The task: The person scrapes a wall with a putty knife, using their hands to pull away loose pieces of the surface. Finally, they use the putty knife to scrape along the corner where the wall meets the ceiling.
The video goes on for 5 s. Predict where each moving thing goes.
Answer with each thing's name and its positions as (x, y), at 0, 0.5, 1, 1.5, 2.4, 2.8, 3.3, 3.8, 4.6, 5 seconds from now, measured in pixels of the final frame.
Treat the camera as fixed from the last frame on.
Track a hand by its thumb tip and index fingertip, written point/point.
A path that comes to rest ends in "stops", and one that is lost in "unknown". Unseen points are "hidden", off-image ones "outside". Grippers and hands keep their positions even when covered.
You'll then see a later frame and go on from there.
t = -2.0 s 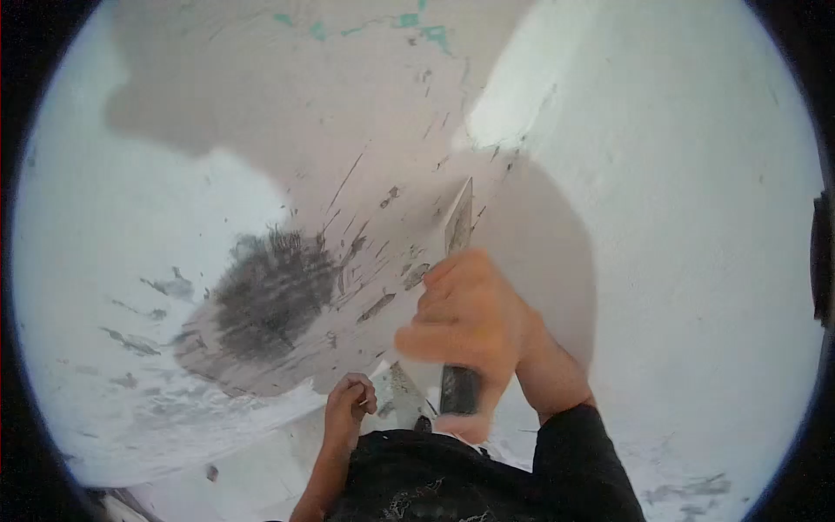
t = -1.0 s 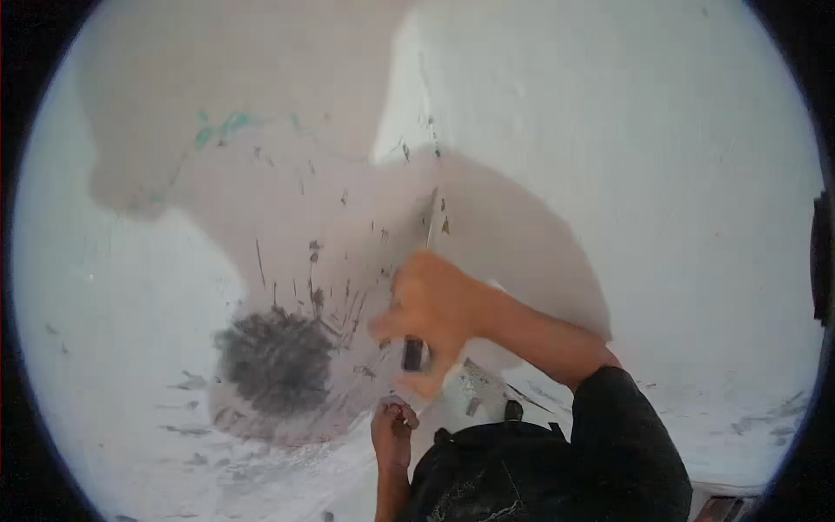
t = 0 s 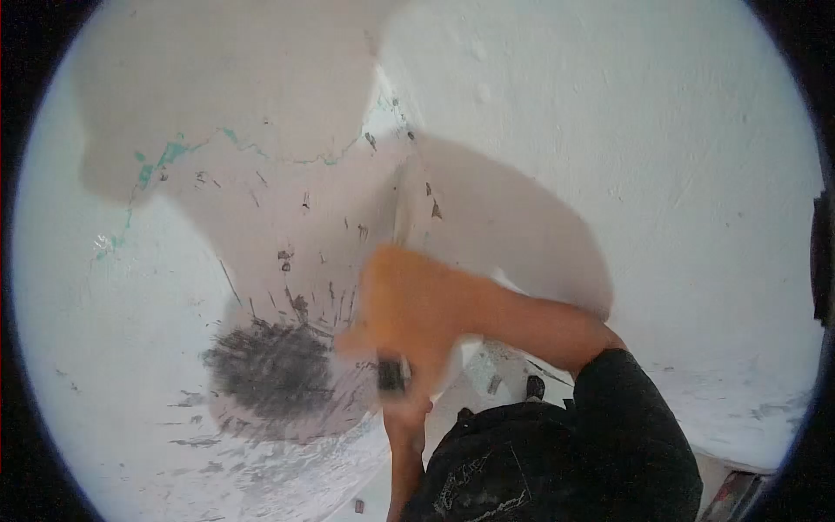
putty knife with black handle: (398, 251) (400, 262) (394, 263) (423, 318) (450, 306) (425, 267) (418, 264) stops
left hand: (415, 391)/(415, 389) (423, 385)/(425, 386) (419, 385)/(422, 384) (410, 391)/(430, 379) (415, 290)/(416, 279) (418, 243)/(431, 232) (429, 249)/(440, 251) (429, 250)/(439, 246) (436, 249)/(442, 245) (437, 257)/(442, 250)
right hand: (393, 419)/(395, 361) (394, 403)/(400, 347) (391, 412)/(402, 349) (448, 458)/(440, 410) (499, 360)/(485, 314) (448, 312)/(444, 267) (450, 316)/(446, 270) (443, 316)/(439, 274) stops

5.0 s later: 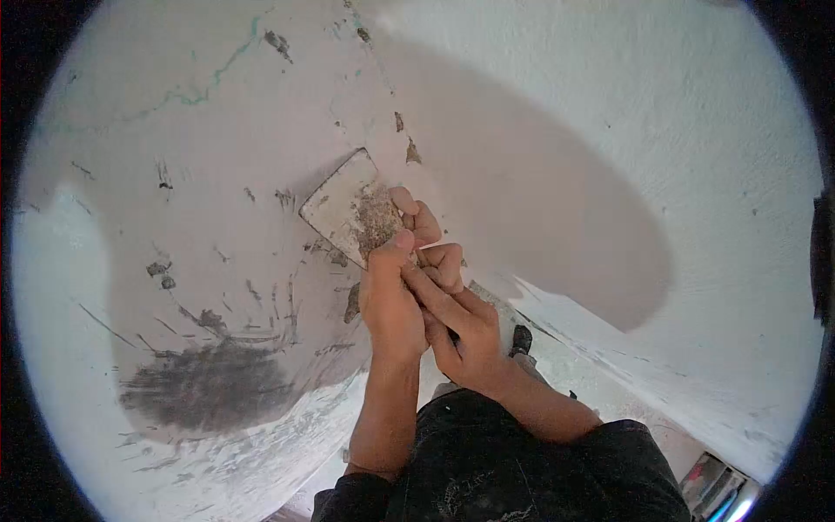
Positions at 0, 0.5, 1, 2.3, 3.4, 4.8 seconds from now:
putty knife with black handle: (386, 239) (381, 210) (374, 244) (372, 253) (383, 244) (400, 235)
left hand: (408, 237)/(417, 223) (408, 212)/(412, 189) (386, 243)/(403, 223) (392, 244)/(399, 211) (409, 236)/(414, 217) (377, 190)/(403, 178)
right hand: (424, 312)/(409, 264) (430, 297)/(412, 238) (410, 319)/(393, 268) (419, 323)/(401, 263) (426, 324)/(411, 265) (459, 310)/(433, 247)

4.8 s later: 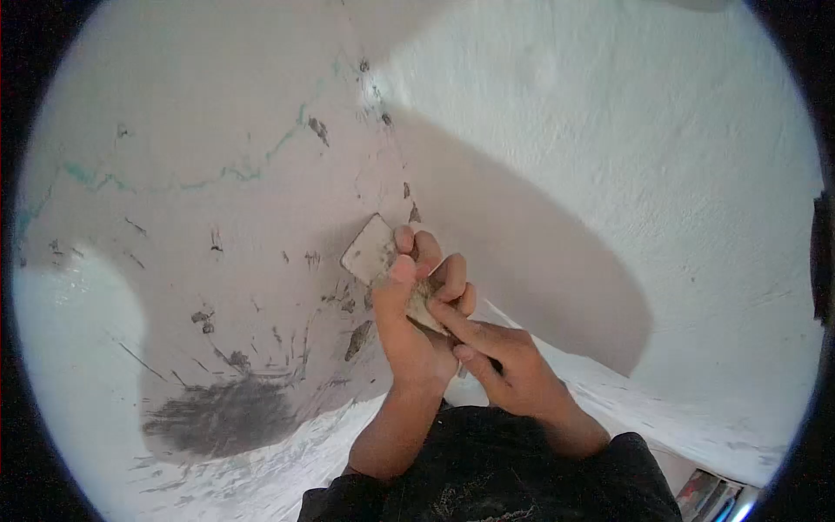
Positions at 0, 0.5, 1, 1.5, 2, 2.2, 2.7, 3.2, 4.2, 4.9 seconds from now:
putty knife with black handle: (412, 292) (405, 294) (393, 295) (387, 288) (381, 294) (380, 300) (379, 312) (378, 295) (381, 295) (382, 248)
left hand: (398, 258)/(417, 246) (395, 263)/(406, 252) (395, 266)/(413, 255) (410, 270)/(409, 256) (405, 282)/(408, 271) (404, 285)/(402, 272) (392, 304)/(407, 270) (388, 283)/(409, 244) (390, 267)/(413, 237) (381, 245)/(404, 208)
right hand: (458, 352)/(438, 301) (444, 355)/(426, 307) (431, 358)/(416, 306) (426, 366)/(413, 305) (424, 366)/(410, 311) (422, 368)/(411, 314) (420, 375)/(409, 335) (416, 361)/(402, 319) (423, 357)/(407, 307) (416, 342)/(409, 283)

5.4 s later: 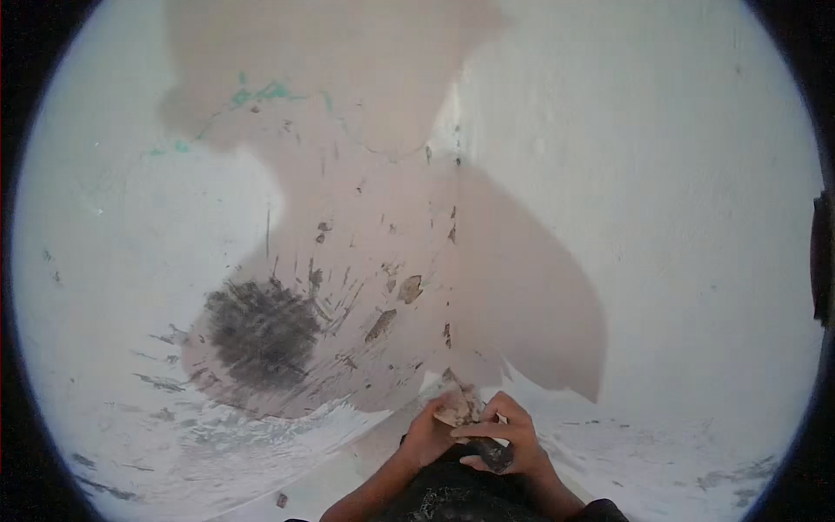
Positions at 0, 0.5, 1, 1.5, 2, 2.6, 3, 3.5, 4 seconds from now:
putty knife with black handle: (470, 420) (502, 336) (400, 242) (389, 307) (418, 292) (451, 401) (452, 355) (440, 291) (439, 290)
left hand: (444, 393)/(468, 390) (416, 395)/(430, 383) (390, 396)/(401, 392) (388, 392)/(400, 389) (394, 391)/(404, 387) (439, 411)/(424, 370) (443, 352)/(475, 330) (415, 275)/(455, 259) (405, 264)/(450, 254)
right hand: (467, 451)/(463, 424) (592, 426)/(545, 391) (491, 354)/(470, 302) (374, 415)/(369, 367) (398, 409)/(385, 369) (469, 450)/(454, 443) (477, 410)/(471, 373) (441, 336)/(457, 297) (433, 333)/(445, 297)

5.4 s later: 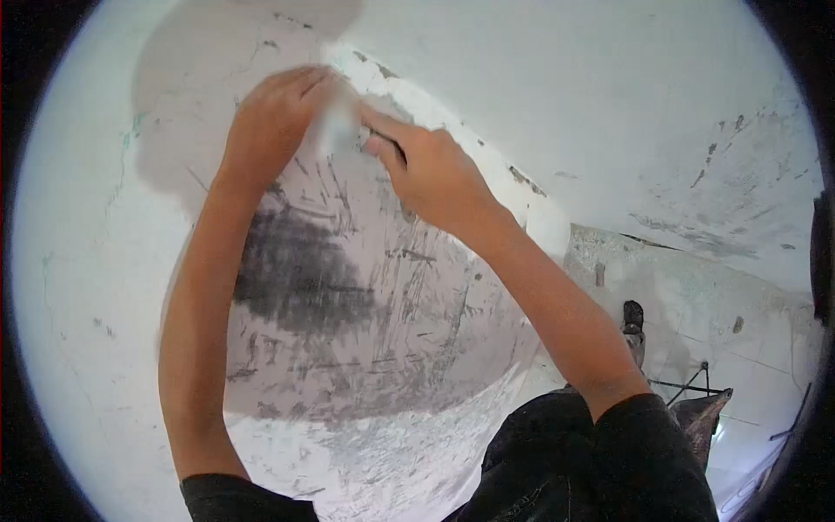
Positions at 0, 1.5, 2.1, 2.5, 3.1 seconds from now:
putty knife with black handle: (350, 111) (345, 88) (334, 87) (335, 79) (332, 78)
left hand: (305, 95)/(329, 65) (293, 89)/(322, 60) (287, 88)/(318, 56) (288, 80)/(312, 53) (284, 79)/(310, 49)
right hand: (379, 138)/(367, 110) (378, 125)/(361, 96) (369, 126)/(355, 97) (366, 115)/(352, 88) (365, 110)/(351, 85)

